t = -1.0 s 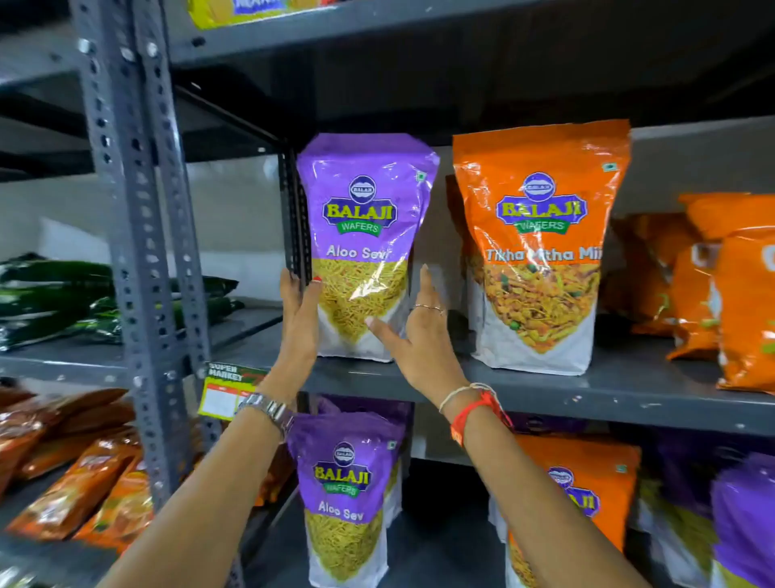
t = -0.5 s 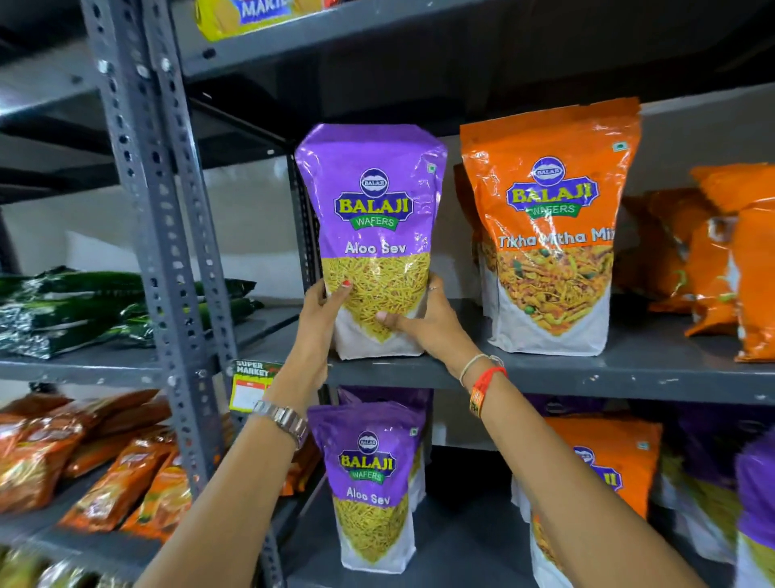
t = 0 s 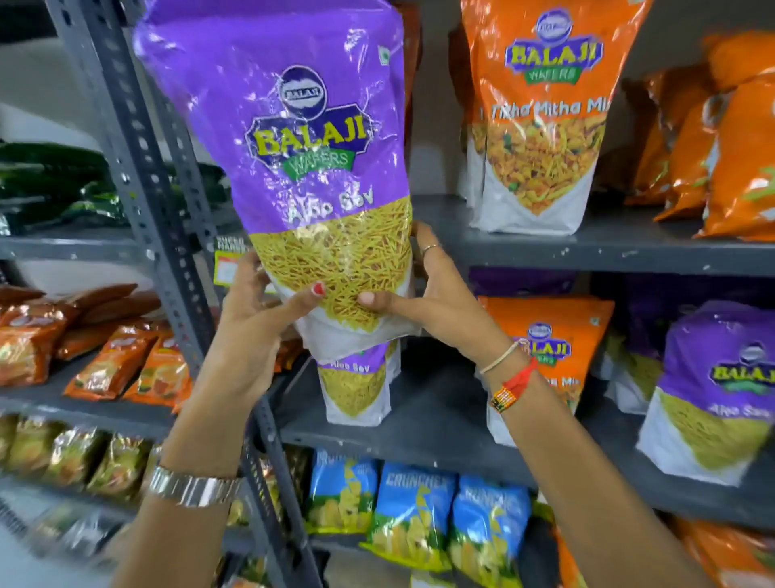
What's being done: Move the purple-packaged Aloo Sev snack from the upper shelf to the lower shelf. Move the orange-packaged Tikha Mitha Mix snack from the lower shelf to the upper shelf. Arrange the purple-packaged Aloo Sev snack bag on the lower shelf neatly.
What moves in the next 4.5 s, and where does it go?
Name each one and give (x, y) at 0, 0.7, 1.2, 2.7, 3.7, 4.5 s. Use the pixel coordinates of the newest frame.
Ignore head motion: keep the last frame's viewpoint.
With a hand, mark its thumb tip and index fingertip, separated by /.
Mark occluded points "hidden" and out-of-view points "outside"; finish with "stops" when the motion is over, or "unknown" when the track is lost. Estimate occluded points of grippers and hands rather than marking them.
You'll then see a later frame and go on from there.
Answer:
purple Aloo Sev snack bag: (312, 182) (410, 365) (427, 355) (419, 349) stops
orange Tikha Mitha Mix snack bag: (551, 361) (551, 361) (551, 361) (504, 333) (348, 96) (337, 195)
left hand: (330, 289)/(294, 240) (420, 438)/(384, 412) (437, 416)/(401, 393) (501, 414)/(477, 373) (333, 141)/(317, 122) (318, 239)/(290, 212)
right hand: (363, 296)/(387, 232) (434, 443)/(442, 395) (448, 419)/(462, 380) (526, 426)/(563, 385) (352, 154)/(385, 140) (425, 258)/(432, 243)

